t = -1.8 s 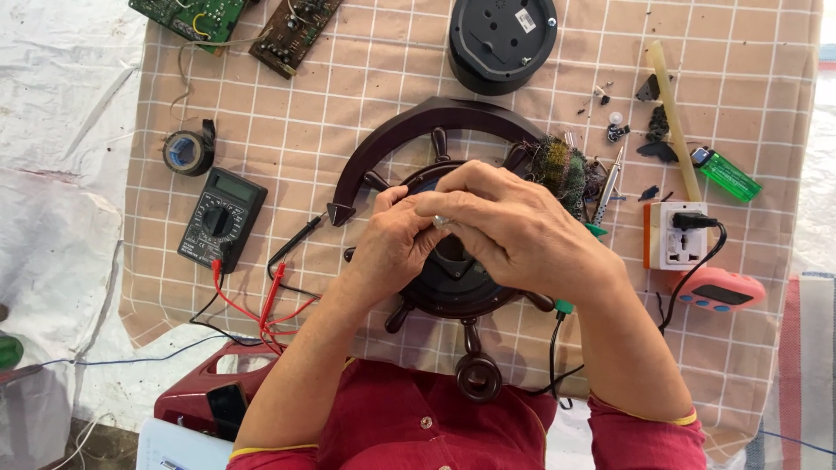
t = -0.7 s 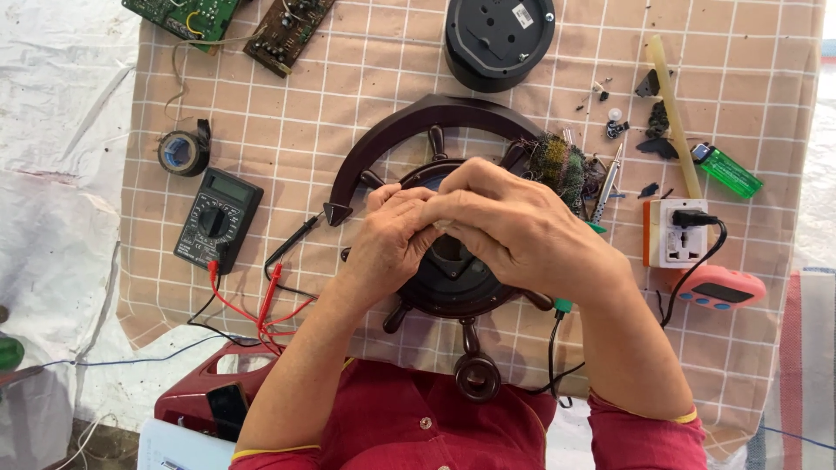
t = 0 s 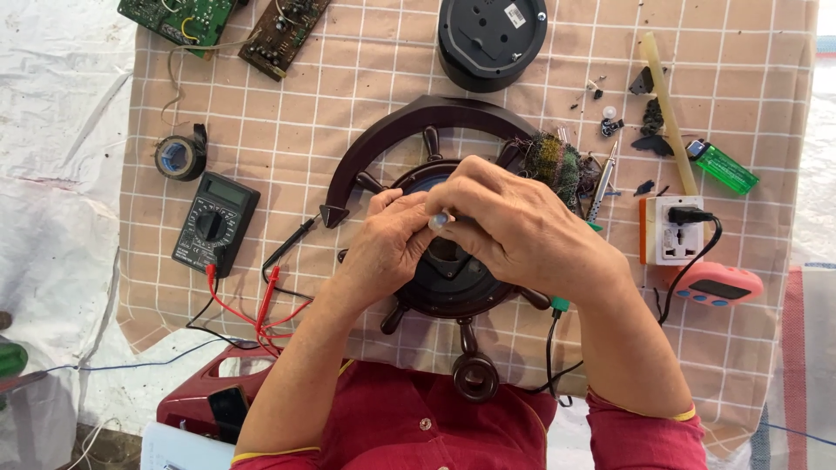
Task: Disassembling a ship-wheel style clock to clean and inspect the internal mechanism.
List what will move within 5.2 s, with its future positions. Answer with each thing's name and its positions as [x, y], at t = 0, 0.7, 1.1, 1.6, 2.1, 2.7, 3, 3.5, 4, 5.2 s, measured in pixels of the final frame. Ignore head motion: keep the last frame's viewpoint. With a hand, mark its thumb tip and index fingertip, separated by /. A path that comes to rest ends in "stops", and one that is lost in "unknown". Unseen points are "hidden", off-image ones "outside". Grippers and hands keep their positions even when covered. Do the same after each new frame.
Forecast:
left hand: [436, 227]/[451, 212] [441, 226]/[440, 219] [426, 239]/[424, 227] [432, 265]/[432, 257] stops
right hand: [438, 224]/[435, 212] [438, 228]/[454, 207] [453, 218]/[470, 202] [437, 218]/[458, 207] [435, 221]/[455, 207] [434, 223]/[451, 211] [434, 224]/[453, 211] [431, 221]/[449, 208] [437, 206]/[448, 206] [408, 219]/[447, 212]

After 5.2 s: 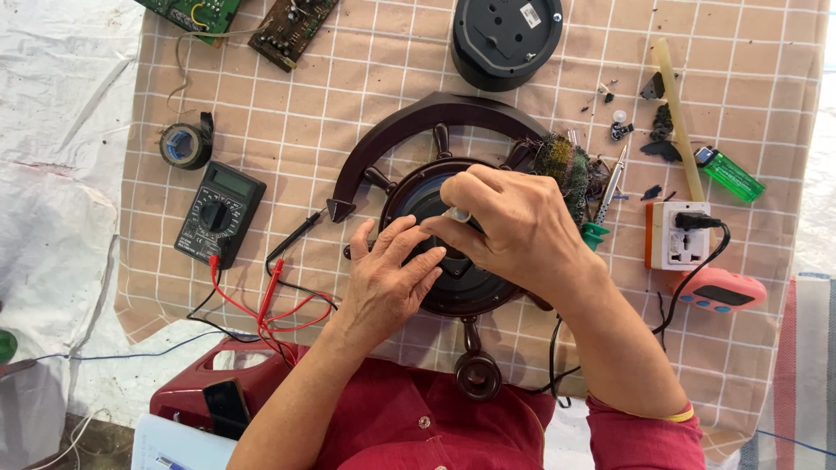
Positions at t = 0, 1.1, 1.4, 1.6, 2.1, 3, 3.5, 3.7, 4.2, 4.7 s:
clear-handled screwdriver with yellow neck: [453, 215] [457, 204] [459, 204] [461, 208] [461, 210] [463, 210] [460, 210] [459, 206] [451, 202] [485, 230]
left hand: [440, 263]/[441, 252] [464, 214]/[456, 210] [461, 215]/[463, 201] [464, 217]/[469, 196] [464, 218]/[464, 197] [463, 222]/[468, 206] [463, 220]/[464, 200] [457, 215]/[463, 199] [455, 216]/[457, 201] [438, 256]/[433, 235]
right hand: [424, 214]/[464, 208] [460, 208]/[446, 185] [438, 212]/[472, 189] [460, 211]/[441, 193] [474, 210]/[449, 193] [452, 226]/[457, 182] [453, 223]/[438, 183] [460, 206]/[446, 193] [452, 211]/[439, 191] [502, 235]/[492, 213]

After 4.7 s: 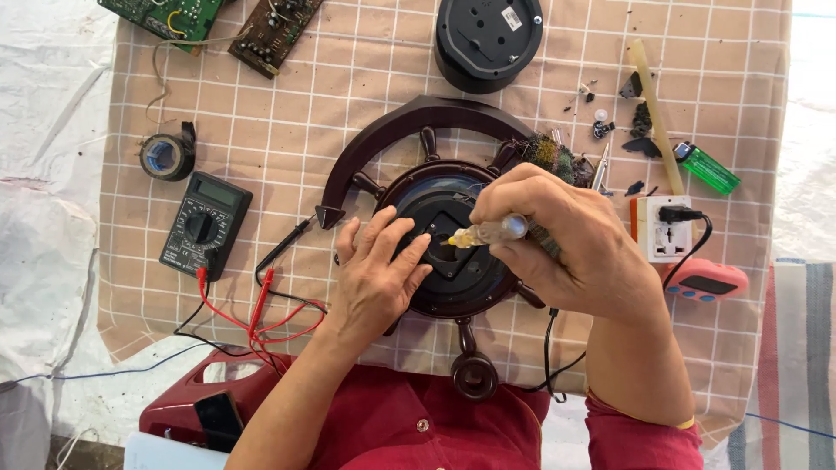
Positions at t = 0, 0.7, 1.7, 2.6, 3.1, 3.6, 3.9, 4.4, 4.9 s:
clear-handled screwdriver with yellow neck: [478, 235] [498, 276] [456, 296] [453, 298] [461, 297] stops
left hand: [431, 260]/[425, 239] [430, 262]/[423, 235] [436, 286]/[437, 270] [458, 299]/[457, 281] [458, 296]/[460, 280] [460, 298]/[462, 282] [459, 298]/[468, 269] [458, 298]/[463, 283] [455, 294]/[462, 286]
right hand: [495, 239]/[484, 217] [524, 285]/[521, 270] [454, 306]/[470, 294] [434, 308]/[443, 290] [446, 307]/[455, 287] [439, 316]/[451, 294] [450, 302]/[454, 284] [439, 313]/[448, 293] [440, 310]/[449, 284]

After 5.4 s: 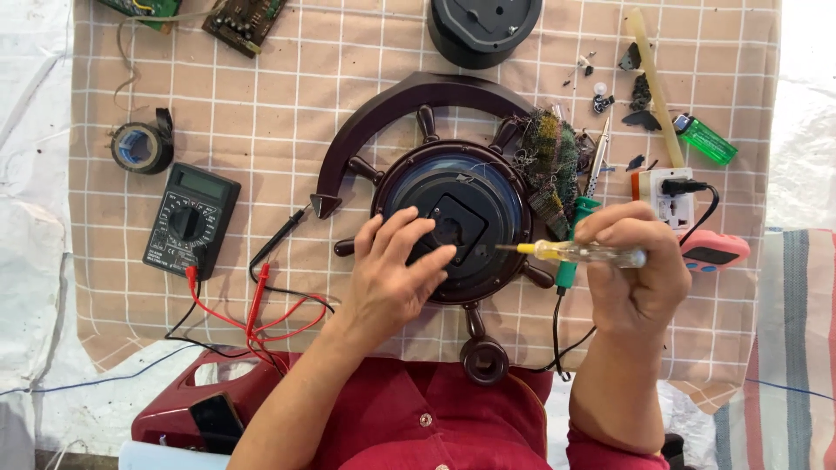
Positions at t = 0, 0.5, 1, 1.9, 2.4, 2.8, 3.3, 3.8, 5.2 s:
clear-handled screwdriver with yellow neck: [567, 252] [564, 226] [580, 211] [550, 197] [476, 199] [457, 193] [450, 193] [458, 198] [451, 201]
left hand: [443, 263]/[450, 253] [454, 280]/[460, 265] [460, 275]/[479, 264] [446, 284]/[465, 274] [440, 272]/[454, 261] stops
right hand: [597, 257]/[605, 243] [595, 232]/[599, 218] [603, 203]/[597, 197] [589, 184]/[571, 176] [493, 206]/[489, 188] [462, 201]/[453, 188] [445, 200]/[442, 188] [446, 203]/[447, 191] [435, 204]/[439, 195]

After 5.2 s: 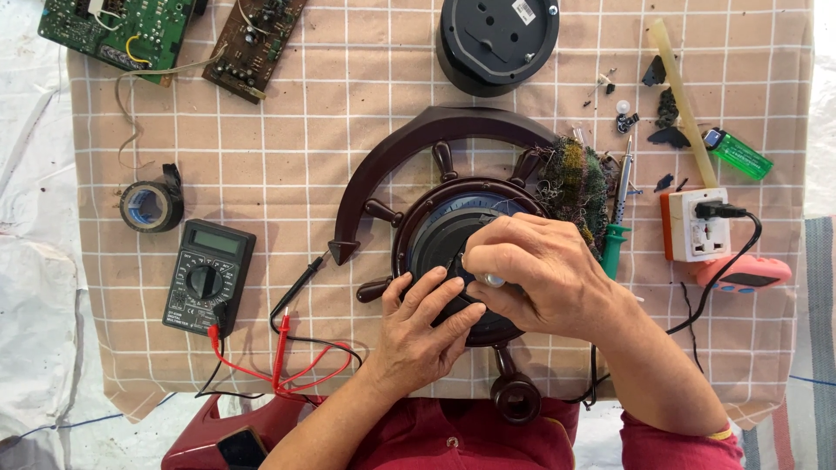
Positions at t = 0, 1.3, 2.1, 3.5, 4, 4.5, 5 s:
clear-handled screwdriver with yellow neck: [486, 275] [484, 292] [503, 271] [494, 267] [498, 275] [491, 267] [494, 268]
left hand: [470, 319]/[481, 308] [470, 321]/[472, 316] [477, 265]/[484, 251] [492, 267]/[490, 244] [491, 268]/[498, 239] [491, 264]/[492, 245] [499, 265]/[504, 243]
right hand: [470, 280]/[471, 266] [462, 302]/[474, 280] [460, 273]/[511, 274] [519, 284]/[488, 256] [519, 294]/[489, 274] [501, 300]/[488, 260] [512, 293]/[488, 261]

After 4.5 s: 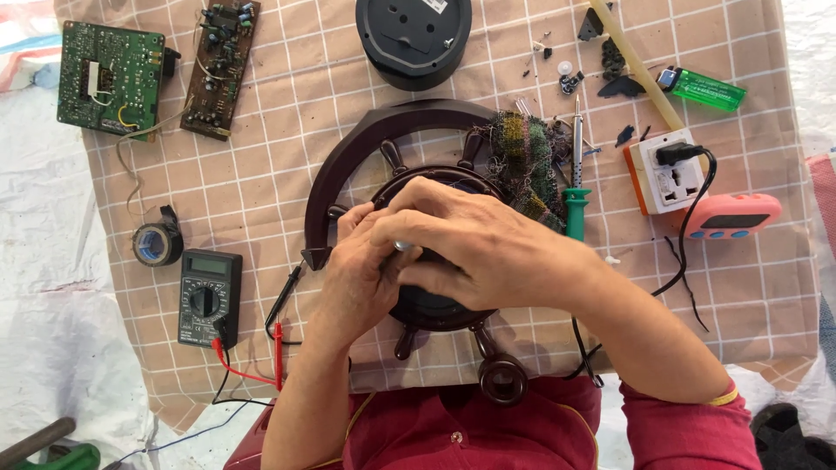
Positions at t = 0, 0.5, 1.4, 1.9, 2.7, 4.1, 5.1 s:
clear-handled screwdriver with yellow neck: [401, 247] [395, 247] [404, 248] [400, 244] [447, 300] [427, 319] [436, 317]
left hand: [416, 245]/[417, 227] [415, 244]/[418, 223] [408, 246]/[417, 241] [412, 247]/[412, 222] [423, 298]/[426, 283] [422, 297]/[426, 285] [441, 310]/[446, 281]
right hand: [398, 275]/[370, 238] [400, 266]/[365, 239] [392, 269]/[380, 231] [398, 278]/[367, 230] [451, 312]/[442, 300] [422, 332]/[430, 322] [423, 320]/[431, 307]

